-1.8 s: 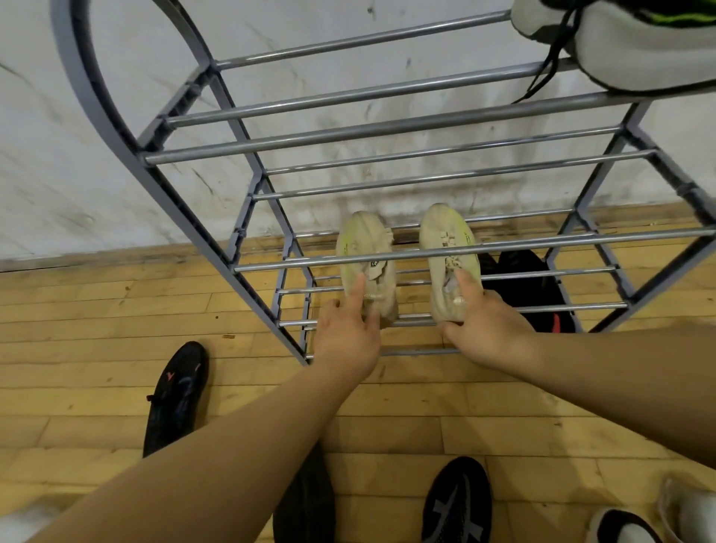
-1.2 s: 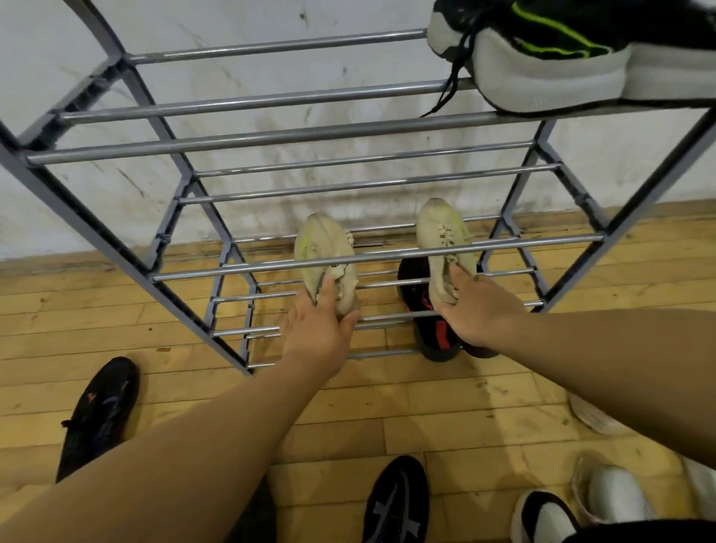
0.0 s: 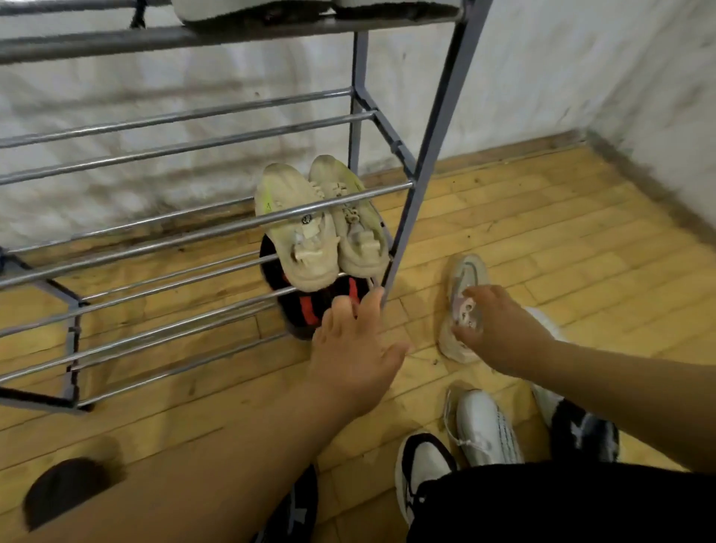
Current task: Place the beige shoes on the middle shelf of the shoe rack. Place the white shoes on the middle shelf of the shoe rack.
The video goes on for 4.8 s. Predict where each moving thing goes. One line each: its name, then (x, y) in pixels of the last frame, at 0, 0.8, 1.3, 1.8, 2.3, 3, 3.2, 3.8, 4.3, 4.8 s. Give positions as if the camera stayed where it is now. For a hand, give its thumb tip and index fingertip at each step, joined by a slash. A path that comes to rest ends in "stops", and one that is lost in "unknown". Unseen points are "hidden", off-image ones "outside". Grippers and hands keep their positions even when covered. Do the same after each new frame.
white shoe with green heel tab: (486, 431) (499, 419) (482, 371) (456, 364) (453, 368) (371, 406) (220, 533) hidden hidden hidden
plain white sneaker: (546, 330) (546, 330) (546, 330) (562, 347) (544, 348) stops
left hand: (404, 335)/(375, 284) (471, 402)/(451, 340) (476, 394)/(470, 328) (454, 375)/(438, 326) (456, 376)/(435, 333) (380, 410)/(379, 338) (205, 523)/(257, 390) unknown
right hand: (452, 327)/(466, 291) (487, 362)/(486, 338) (538, 304)/(534, 301) (564, 358)/(603, 339) (545, 362)/(565, 348) (407, 386)/(393, 343) (367, 439)/(306, 384) unknown

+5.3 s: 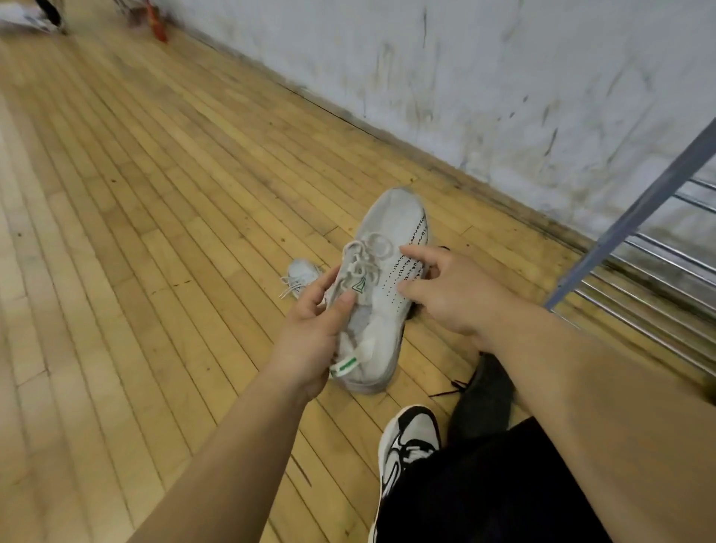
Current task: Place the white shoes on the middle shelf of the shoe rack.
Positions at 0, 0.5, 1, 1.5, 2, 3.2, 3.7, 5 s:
white shoe with green heel tab: (378, 289) (415, 279) (426, 263) (441, 230) outside outside outside hidden
white shoe with green heel tab: (302, 278) (302, 278) (334, 263) (376, 266) outside outside outside hidden
left hand: (352, 296)/(345, 272) (322, 292)/(304, 280) (358, 300)/(346, 278) (354, 280)/(351, 270) (619, 137)/(649, 92) outside outside outside
right hand: (397, 281)/(399, 242) (424, 298)/(422, 260) (444, 282)/(431, 255) (454, 250)/(441, 217) outside outside outside outside

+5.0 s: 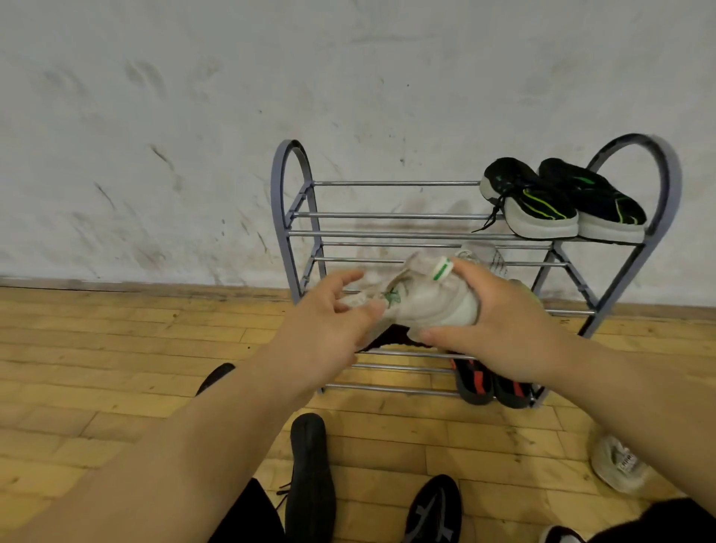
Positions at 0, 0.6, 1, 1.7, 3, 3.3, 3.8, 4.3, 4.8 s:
white shoe with green heel tab: (481, 260) (481, 260) (481, 260) (490, 257) (506, 272) (534, 269) (547, 267) (557, 275) (563, 276)
white shoe with green heel tab: (414, 299) (373, 318) (385, 313) (420, 285) (413, 275) (414, 273) (417, 273) (475, 276) (509, 273)
left hand: (384, 295)/(370, 263) (375, 321)/(359, 301) (383, 320)/(377, 287) (412, 275)/(406, 252) (438, 326)/(438, 282) (439, 325)/(439, 281) (444, 324)/(441, 281) (503, 319)/(498, 276) (534, 309)/(530, 267)
right hand: (418, 335)/(425, 265) (412, 377)/(415, 269) (472, 349)/(472, 287) (464, 322)/(473, 267) (499, 316)/(492, 277) (536, 309)/(528, 269) (549, 310)/(550, 267) (569, 332)/(565, 275) (572, 338)/(566, 277)

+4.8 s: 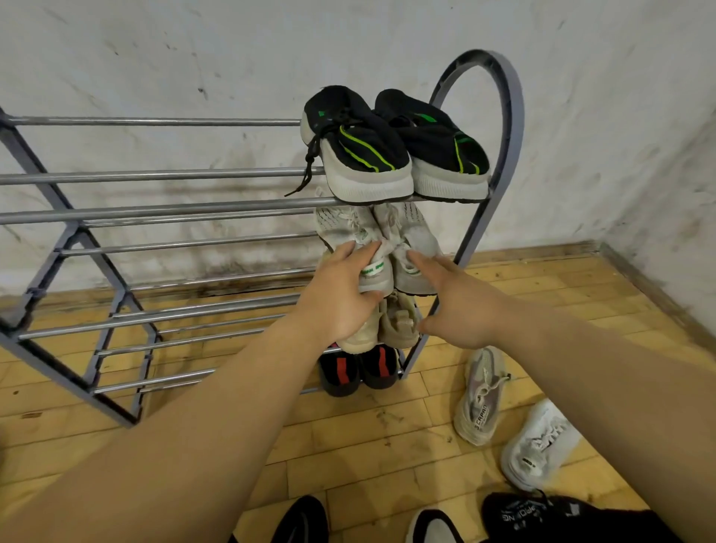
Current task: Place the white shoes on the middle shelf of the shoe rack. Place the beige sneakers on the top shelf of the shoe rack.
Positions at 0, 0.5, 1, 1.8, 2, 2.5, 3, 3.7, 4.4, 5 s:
beige sneaker with mauve panels: (481, 395) (481, 395) (481, 395) (477, 397) (460, 437) outside outside hidden hidden outside
left hand: (379, 292)/(372, 238) (375, 295)/(367, 238) (459, 419)/(457, 369) (348, 463)/(344, 409) (403, 463)/(380, 374) outside outside outside outside outside
right hand: (421, 322)/(412, 247) (454, 312)/(453, 263) (537, 406)/(538, 367) (475, 417)/(471, 393) (479, 429)/(454, 403) outside/(23, 522) unknown

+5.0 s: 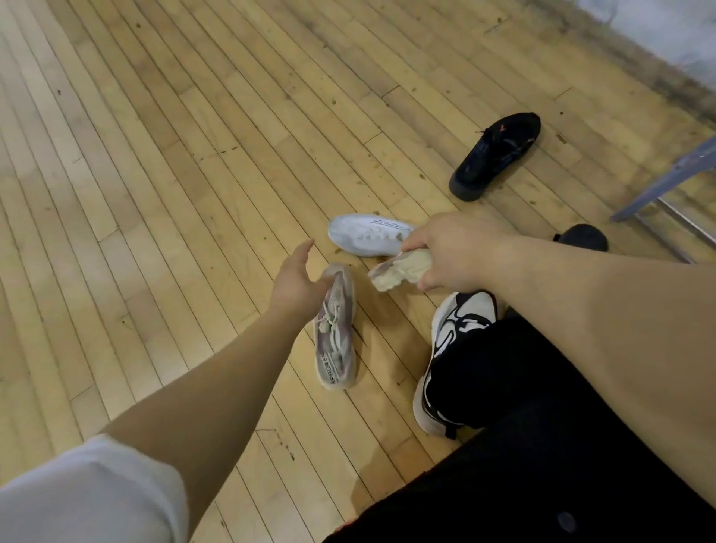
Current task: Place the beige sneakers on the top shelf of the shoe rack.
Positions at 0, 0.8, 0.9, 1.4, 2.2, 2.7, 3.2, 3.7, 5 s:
beige sneaker with mauve panels: (399, 270) (434, 179) (508, 83) hidden hidden hidden hidden hidden hidden
beige sneaker with mauve panels: (336, 327) (413, 108) hidden hidden hidden hidden hidden hidden hidden
left hand: (336, 272)/(309, 239) (401, 218)/(356, 165) (445, 146)/(393, 81) unknown
right hand: (416, 285)/(397, 246) (461, 198)/(427, 148) (528, 119)/(506, 37) unknown

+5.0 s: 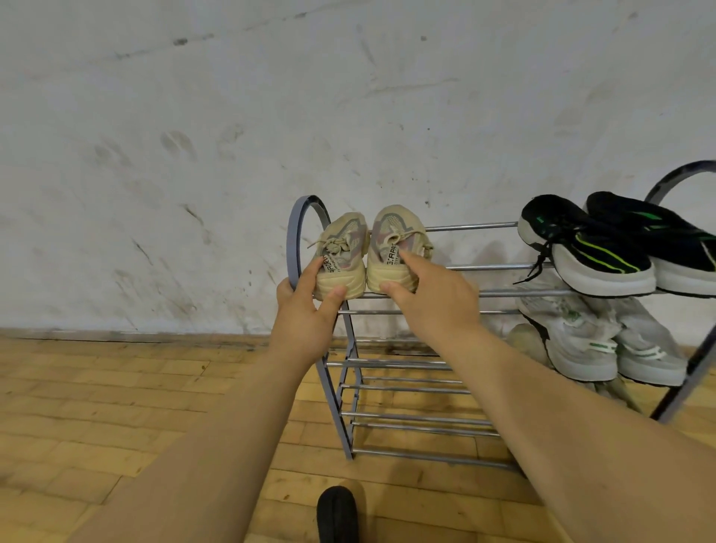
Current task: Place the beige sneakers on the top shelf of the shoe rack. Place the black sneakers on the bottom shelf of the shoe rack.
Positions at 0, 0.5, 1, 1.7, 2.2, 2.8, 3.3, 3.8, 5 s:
black sneaker with orange marks: (338, 515) (338, 515) (338, 515) outside (312, 511) (326, 539) (311, 539) (394, 538) (388, 430)
black sneaker with orange marks: (229, 488) (229, 488) (229, 488) (229, 488) (229, 488) (229, 488) (234, 473) (309, 538) (345, 531)
left hand: (338, 281)/(316, 254) (345, 292)/(312, 257) (336, 503)/(349, 426) outside (281, 484)/(292, 471) outside/(305, 518) (238, 517)/(217, 485) outside/(291, 540) outside/(326, 527)
right hand: (384, 276)/(404, 244) (379, 288)/(405, 248) outside/(427, 472) outside (326, 492)/(333, 460) outside/(326, 530) outside/(313, 527) outside/(394, 526) (365, 539)/(361, 521)

